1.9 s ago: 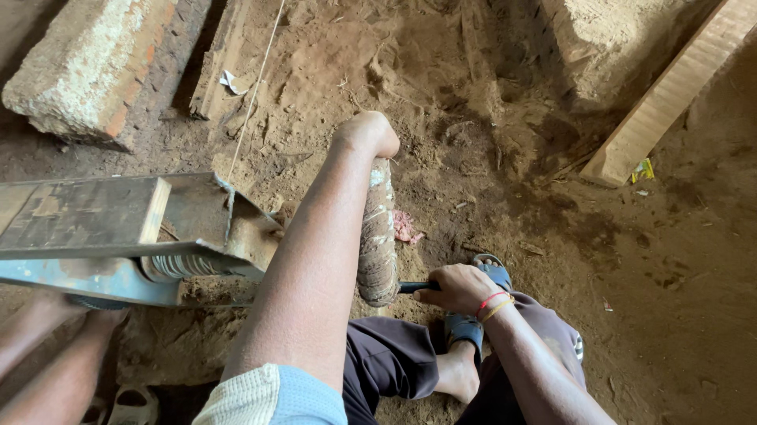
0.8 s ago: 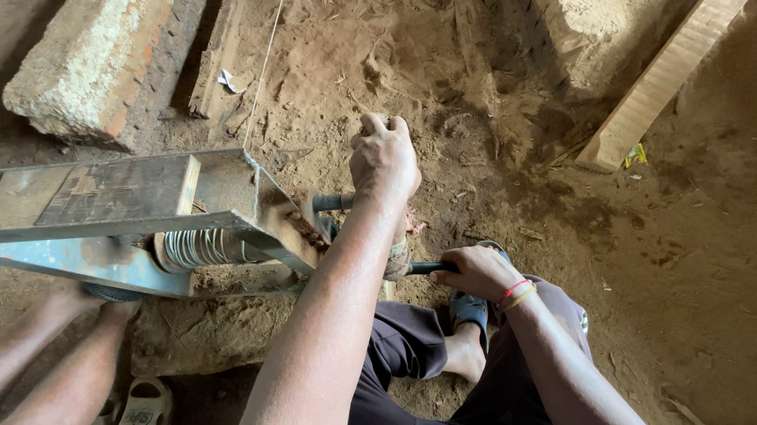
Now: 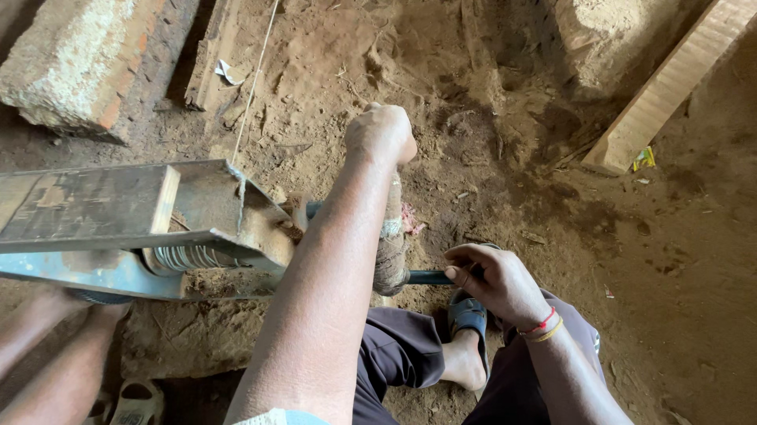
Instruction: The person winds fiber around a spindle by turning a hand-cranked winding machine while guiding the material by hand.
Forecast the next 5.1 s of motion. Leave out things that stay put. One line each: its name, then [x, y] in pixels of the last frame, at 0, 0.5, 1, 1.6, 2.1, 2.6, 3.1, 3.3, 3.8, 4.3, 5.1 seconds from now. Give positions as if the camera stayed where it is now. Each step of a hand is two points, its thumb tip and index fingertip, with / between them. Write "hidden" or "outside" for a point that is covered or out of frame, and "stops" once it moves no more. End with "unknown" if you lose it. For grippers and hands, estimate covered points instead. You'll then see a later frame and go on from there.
twine-wrapped hand wheel with crank handle: [389, 210] [387, 209] [387, 206] [383, 206] [381, 210] [379, 214] [371, 215] [367, 210] [371, 195] [365, 213] [371, 215]
left hand: [387, 152]/[372, 123] [390, 140]/[382, 131] [391, 147]/[385, 140] [406, 130]/[392, 125] [371, 296]/[371, 246] [371, 287]/[393, 274] [361, 259]/[391, 260] [354, 244]/[380, 237] [355, 220]/[371, 237] [363, 282]/[382, 259] [364, 295]/[378, 256]
right hand: [446, 273]/[447, 255] [476, 243]/[464, 241] [506, 235]/[488, 229] [472, 222]/[472, 214] [477, 230]/[477, 224] [472, 208]/[473, 208] [457, 173]/[463, 186] [450, 154]/[463, 174] [450, 125]/[467, 148] [444, 110]/[461, 132] [446, 93]/[456, 112]

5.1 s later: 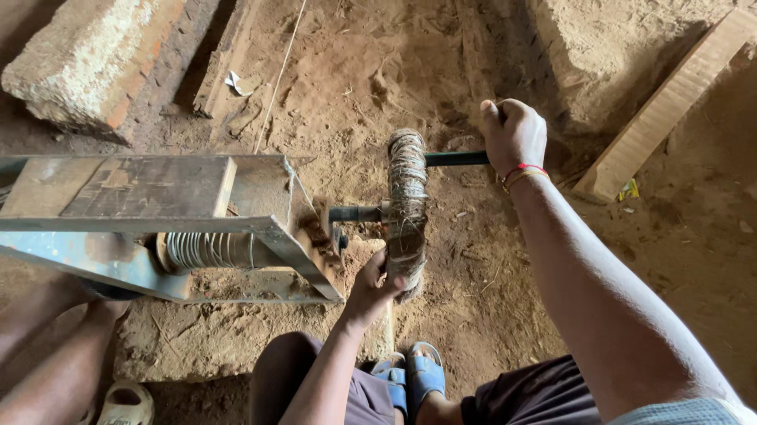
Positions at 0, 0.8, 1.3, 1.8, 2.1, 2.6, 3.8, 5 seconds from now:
left hand: [404, 287]/[408, 254] [410, 278]/[415, 259] [414, 258]/[419, 256] [408, 312]/[391, 248] [424, 309]/[407, 244] [425, 305]/[414, 255] [410, 268]/[419, 244] [414, 290]/[415, 270]
right hand: [485, 103]/[491, 122] [439, 143]/[455, 148] [436, 129]/[455, 140] [434, 128]/[456, 142] [433, 130]/[456, 142] [432, 125]/[454, 139] [437, 141]/[444, 142] [426, 169]/[437, 163]

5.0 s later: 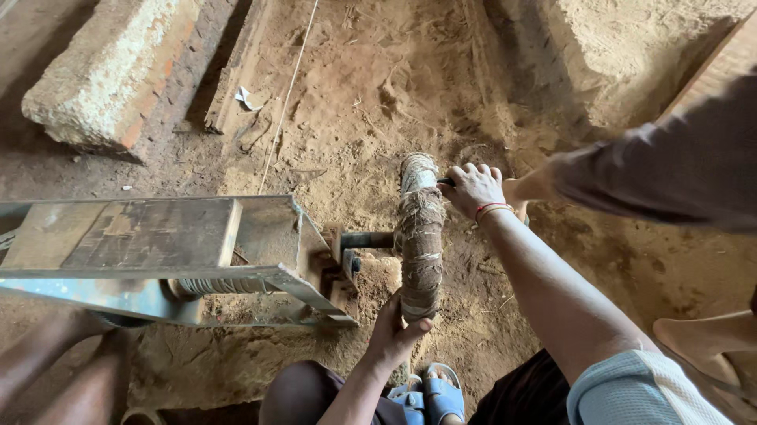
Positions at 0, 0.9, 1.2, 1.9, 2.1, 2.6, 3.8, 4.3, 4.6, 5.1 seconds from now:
left hand: [428, 324]/[428, 297] [432, 291]/[434, 288] [437, 280]/[435, 284] [435, 222]/[398, 165] [433, 215]/[400, 153] [428, 199]/[409, 167] [425, 180]/[407, 163] [438, 227]/[415, 163] [419, 217]/[408, 161] [422, 209]/[408, 154]
right hand: [437, 186]/[449, 180] [443, 200]/[450, 192] [446, 202]/[447, 195] [434, 210]/[445, 199] [439, 213]/[444, 201] [433, 245]/[443, 225] [432, 252]/[443, 246] [432, 255]/[443, 249] [433, 261]/[442, 252] [434, 278]/[447, 270]

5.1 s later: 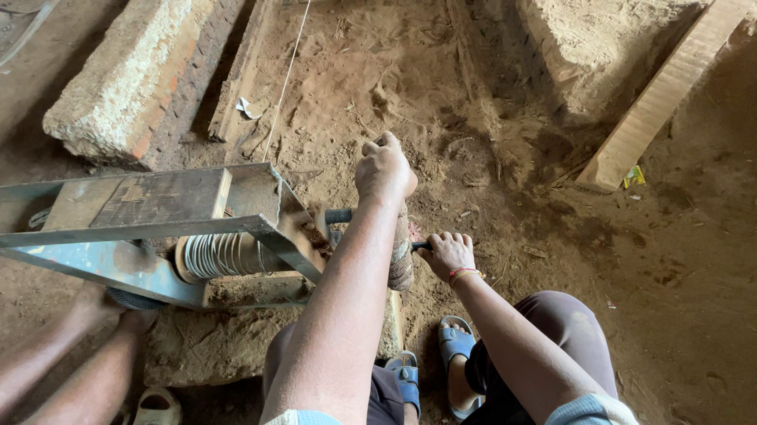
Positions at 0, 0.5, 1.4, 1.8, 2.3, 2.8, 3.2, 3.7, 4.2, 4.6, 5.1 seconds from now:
twine-wrapped hand wheel with crank handle: [397, 217] [399, 217] [395, 215] [395, 216] [392, 218] [397, 216] [398, 214] [400, 210] [399, 210] [397, 208] [398, 196]
left hand: [393, 178]/[379, 133] [397, 168]/[380, 137] [393, 154]/[389, 151] [399, 154]/[388, 142] [410, 184]/[388, 137] [399, 181]/[387, 137] [396, 171]/[386, 135] [398, 165]/[390, 137] [396, 157]/[388, 146] [398, 157]/[394, 155] [400, 153]/[399, 155]
right hand: [419, 251]/[431, 244] [419, 262]/[430, 247] [420, 273]/[438, 264] [421, 279]/[440, 271] [418, 280]/[438, 273] [419, 282]/[440, 275] [421, 285]/[441, 277] [423, 286]/[441, 277] [427, 287]/[442, 277] [427, 287]/[445, 278] [380, 242]/[403, 176]

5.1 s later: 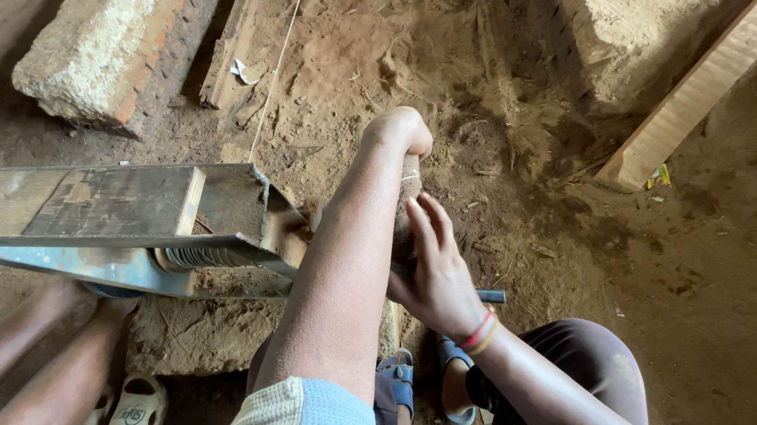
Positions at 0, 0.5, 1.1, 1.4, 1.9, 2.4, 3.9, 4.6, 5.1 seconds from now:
twine-wrapped hand wheel with crank handle: [405, 213] [402, 215] [399, 218] [402, 222] [403, 222] [401, 223] [397, 218] [392, 225] [394, 224]
left hand: [410, 156]/[408, 156] [423, 145]/[412, 142] [377, 256]/[382, 244] [413, 300]/[382, 245] [421, 308]/[399, 250] [419, 314]/[414, 264] [387, 306]/[398, 240] [381, 288]/[401, 251] [380, 284]/[397, 253]
right hand: [381, 273]/[415, 200] [365, 227]/[388, 164] [382, 206]/[390, 138] [381, 196]/[389, 135] [383, 185]/[389, 128] [378, 169]/[386, 123] [378, 117]/[406, 110] [417, 185]/[447, 188] [418, 160]/[446, 169]

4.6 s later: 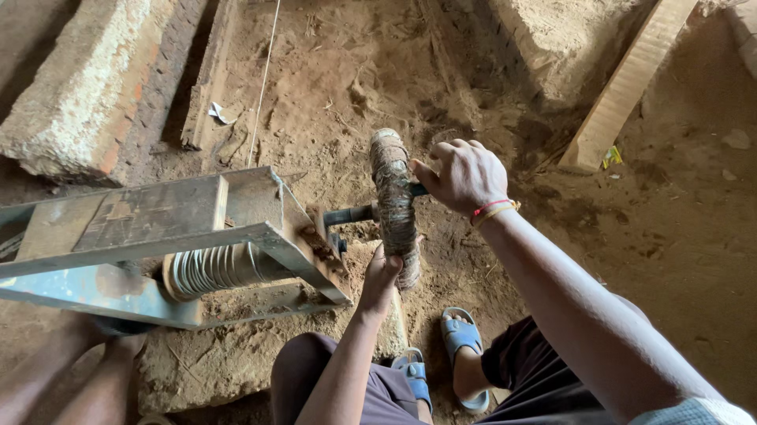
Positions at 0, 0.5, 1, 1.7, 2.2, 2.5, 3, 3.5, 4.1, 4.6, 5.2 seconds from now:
left hand: [395, 263]/[404, 237] [394, 261]/[401, 239] [402, 269]/[402, 239] [417, 279]/[410, 260] [415, 272]/[409, 254] [421, 283]/[412, 247] [424, 278]/[417, 260] [421, 273]/[409, 253] [418, 254]/[370, 229] [416, 228]/[377, 205] [409, 206]/[365, 179]
right hand: [413, 166]/[438, 167] [410, 145]/[435, 151] [407, 134]/[438, 147] [408, 122]/[435, 133] [403, 115]/[428, 122] [403, 112]/[427, 122] [404, 111]/[426, 120] [399, 112]/[420, 120] [400, 116]/[421, 126] [406, 121]/[422, 132] [402, 155]/[416, 147]

